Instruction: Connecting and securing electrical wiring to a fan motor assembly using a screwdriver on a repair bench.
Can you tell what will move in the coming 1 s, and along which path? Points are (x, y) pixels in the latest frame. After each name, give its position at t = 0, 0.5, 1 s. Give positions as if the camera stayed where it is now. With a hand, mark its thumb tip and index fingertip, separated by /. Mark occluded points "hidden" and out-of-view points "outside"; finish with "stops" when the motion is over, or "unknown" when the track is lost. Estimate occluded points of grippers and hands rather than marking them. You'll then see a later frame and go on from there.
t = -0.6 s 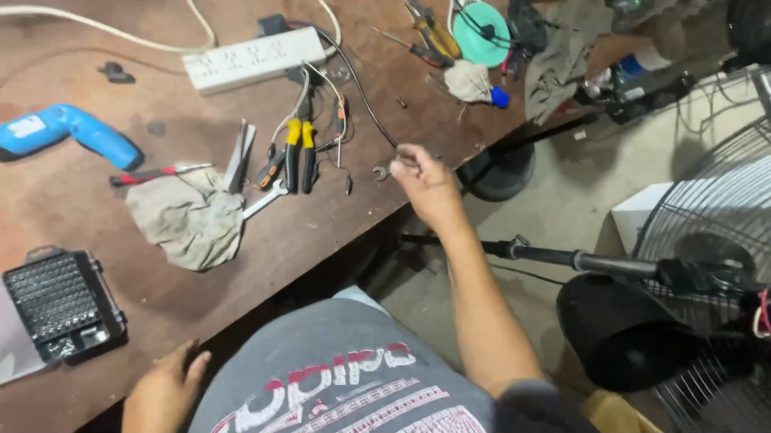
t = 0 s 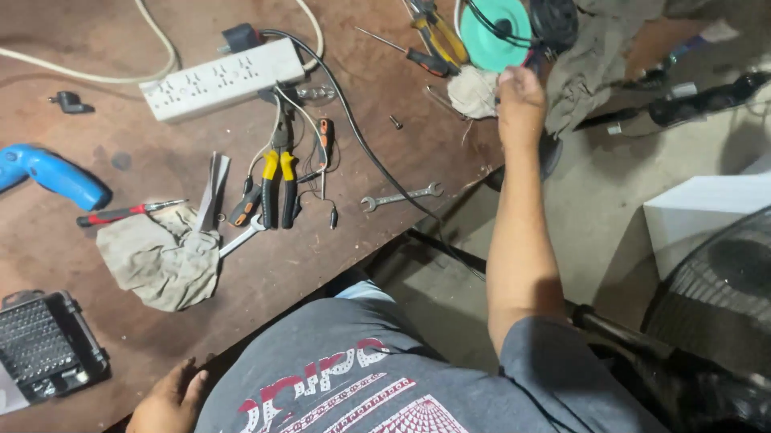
left hand: (202, 371)/(188, 361) (220, 429)/(210, 420) outside

